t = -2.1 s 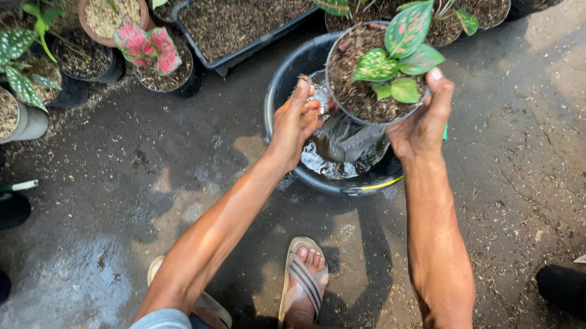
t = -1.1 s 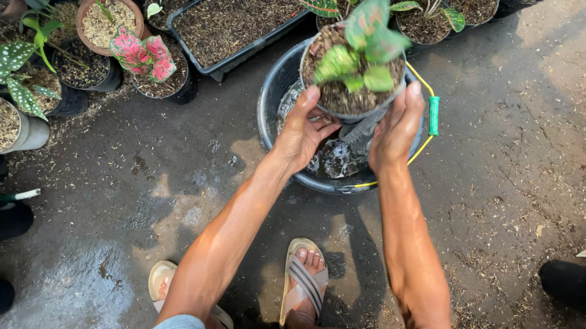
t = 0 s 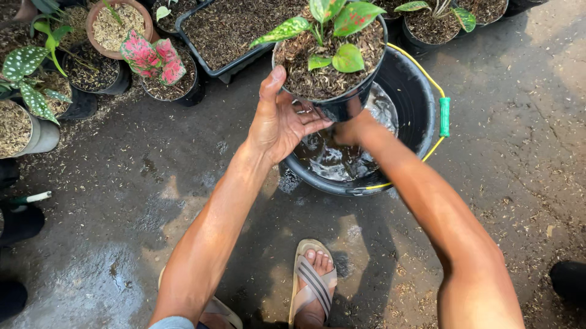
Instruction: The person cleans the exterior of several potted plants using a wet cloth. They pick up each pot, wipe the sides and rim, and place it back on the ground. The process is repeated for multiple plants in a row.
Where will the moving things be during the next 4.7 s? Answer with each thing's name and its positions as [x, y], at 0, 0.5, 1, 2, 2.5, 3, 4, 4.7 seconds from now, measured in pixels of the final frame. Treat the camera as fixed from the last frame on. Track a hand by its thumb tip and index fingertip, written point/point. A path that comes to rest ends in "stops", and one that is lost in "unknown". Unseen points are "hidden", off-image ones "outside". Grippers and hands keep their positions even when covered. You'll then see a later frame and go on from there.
black pot with green speckled-leaf plant: [330, 60] [320, 52] [365, 116] [384, 81] [358, 62] [308, 43] [314, 62] [322, 61]
grey wet cloth: [367, 145] [364, 132] [369, 67] [337, 118] [361, 130] [346, 112] [353, 97] [351, 105]
left hand: [277, 75]/[318, 82] [270, 73]/[314, 78] [318, 111]/[337, 107] [321, 121]/[315, 112] [321, 100]/[324, 77] [266, 71]/[304, 68] [294, 87]/[302, 84] [302, 93]/[317, 96]
right hand: [331, 135]/[329, 110] [399, 111]/[384, 100] [464, 74]/[382, 69] [436, 80]/[401, 67] [391, 89]/[385, 71] [351, 146]/[352, 125] [340, 112]/[346, 110] [324, 117]/[326, 112]

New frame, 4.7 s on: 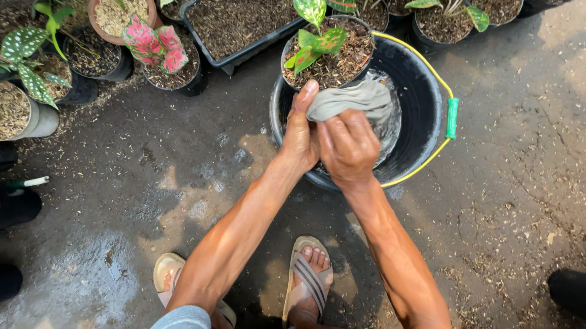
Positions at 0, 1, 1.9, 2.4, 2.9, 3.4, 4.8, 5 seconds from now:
black pot with green speckled-leaf plant: [328, 55] [352, 84] [327, 54] [373, 104] [352, 94] [403, 83] [431, 125] [456, 110]
grey wet cloth: [355, 101] [370, 138] [311, 128] stops
left hand: [306, 87]/[321, 91] [317, 114]/[337, 96] [283, 86]/[325, 78] [321, 121]/[351, 100] [302, 105]/[339, 93] [358, 115]/[343, 83] [373, 68]/[426, 58] [372, 68]/[403, 66]
right hand: [327, 113]/[329, 107] [421, 52]/[382, 44] [400, 99]/[390, 92] [478, 21]/[367, 46] [415, 87]/[375, 80] [451, 98]/[422, 90] [498, 135]/[490, 134] [544, 121]/[535, 117]

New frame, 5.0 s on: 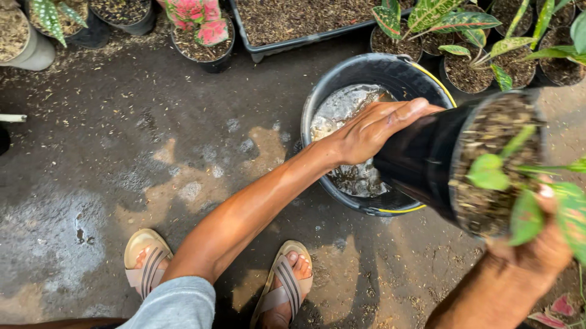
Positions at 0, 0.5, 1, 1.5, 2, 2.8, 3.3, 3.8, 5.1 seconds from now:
black pot with green speckled-leaf plant: [472, 164] [540, 128] [506, 177] [439, 108] [97, 111] [17, 172] [23, 169] [22, 171] outside
left hand: [416, 109]/[437, 111] [378, 149]/[384, 140] [396, 141]/[403, 125] [359, 97]/[376, 64] [102, 237]/[107, 236] outside outside/[8, 233] [29, 235]/[44, 226] [126, 191]/[139, 181]
right hand: [539, 193]/[532, 187] outside/[575, 150] [565, 204]/[537, 186] [513, 125]/[484, 116] [184, 55]/[181, 68] [52, 141]/[55, 144] [54, 137]/[63, 146] [53, 142]/[67, 154] [238, 53]/[249, 49]

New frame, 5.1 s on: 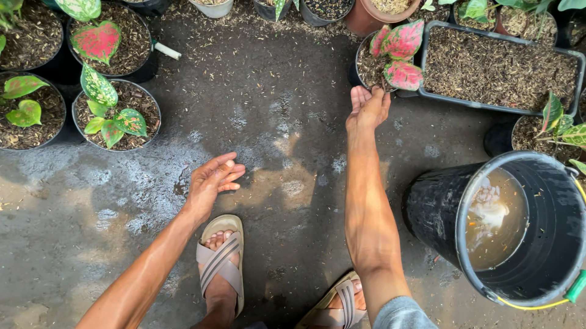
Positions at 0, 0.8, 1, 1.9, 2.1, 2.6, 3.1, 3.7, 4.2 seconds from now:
black pot with pink-leaf plant: [385, 64] [532, 146] outside outside [572, 226] [573, 231] [572, 227] outside [585, 209]
thin dried plant stem: hidden hidden hidden [584, 237] outside outside outside outside hidden
left hand: [229, 162]/[236, 153] [435, 109]/[427, 108] [506, 126]/[457, 128] [519, 211]/[475, 195] [512, 203]/[459, 179] [509, 202]/[476, 192] [508, 199]/[476, 191] [510, 180]/[485, 168] [500, 167]/[473, 152]
right hand: [382, 80]/[386, 78] [540, 178]/[527, 179] [578, 205]/[561, 201] [583, 244]/outside outside outside outside outside outside

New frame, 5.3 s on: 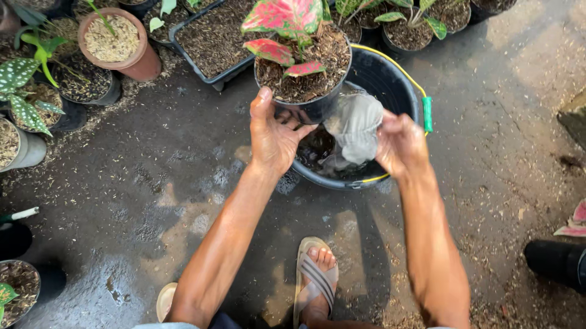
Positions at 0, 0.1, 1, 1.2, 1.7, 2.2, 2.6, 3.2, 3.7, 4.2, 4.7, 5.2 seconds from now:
black pot with pink-leaf plant: [303, 68] [305, 68] [331, 84] [340, 94] [349, 92] [338, 79] [354, 104] [347, 115] [359, 95] [342, 76] [350, 88] [318, 74]
grey wet cloth: [353, 128] [354, 122] [379, 57] [377, 58] [401, 76] [377, 107] [357, 157] [350, 159] [362, 139] [374, 107] [364, 144] [365, 137]
left hand: [263, 95]/[287, 87] [266, 95]/[289, 89] [298, 113]/[319, 103] [300, 106]/[321, 102] [302, 95]/[321, 91] [300, 96]/[320, 89] [303, 97]/[333, 98] [307, 71]/[322, 80] [297, 79]/[311, 86] [323, 100]/[316, 93] [316, 106]/[331, 105] [282, 91]/[310, 94]
right hand: [377, 124]/[354, 106] [368, 136]/[355, 109] [389, 58]/[365, 47] [380, 62]/[358, 56] [404, 81]/[385, 60] [369, 116]/[372, 89] [379, 73]/[356, 66] [403, 92]/[376, 80] [419, 82]/[388, 71] [375, 110]/[369, 87] [408, 70]/[381, 53] [313, 108]/[314, 99]

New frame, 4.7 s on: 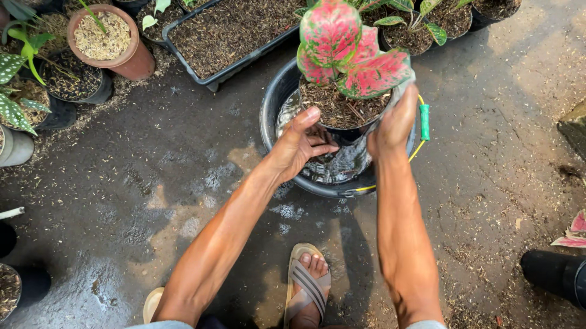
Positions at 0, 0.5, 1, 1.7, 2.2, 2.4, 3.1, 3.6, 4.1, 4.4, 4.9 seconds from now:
black pot with pink-leaf plant: [346, 93] [313, 77] [308, 67] [332, 77] [330, 82] [342, 94] [347, 103] [351, 85] [341, 85] [344, 99] [309, 77]
grey wet cloth: [359, 151] [360, 144] [361, 137] [319, 135] [354, 121] [369, 119] [355, 159] [352, 143] [368, 120] [362, 149] hidden
left hand: [311, 110]/[327, 109] [275, 95]/[305, 98] [276, 89]/[297, 90] [316, 101]/[308, 82] [310, 109]/[302, 88] [314, 117]/[314, 95] [296, 87]/[320, 101] [324, 112]/[313, 91] [313, 112]/[310, 93] [306, 112]/[322, 108] [264, 95]/[300, 96]
right hand: [406, 76]/[379, 57] [310, 111]/[311, 102] [373, 107]/[368, 105] [312, 140]/[312, 130] [362, 119]/[362, 100] [404, 105]/[378, 73] [396, 88]/[368, 70] [400, 101]/[381, 81] [392, 119]/[378, 87] [419, 63]/[354, 60] [295, 126]/[301, 119]

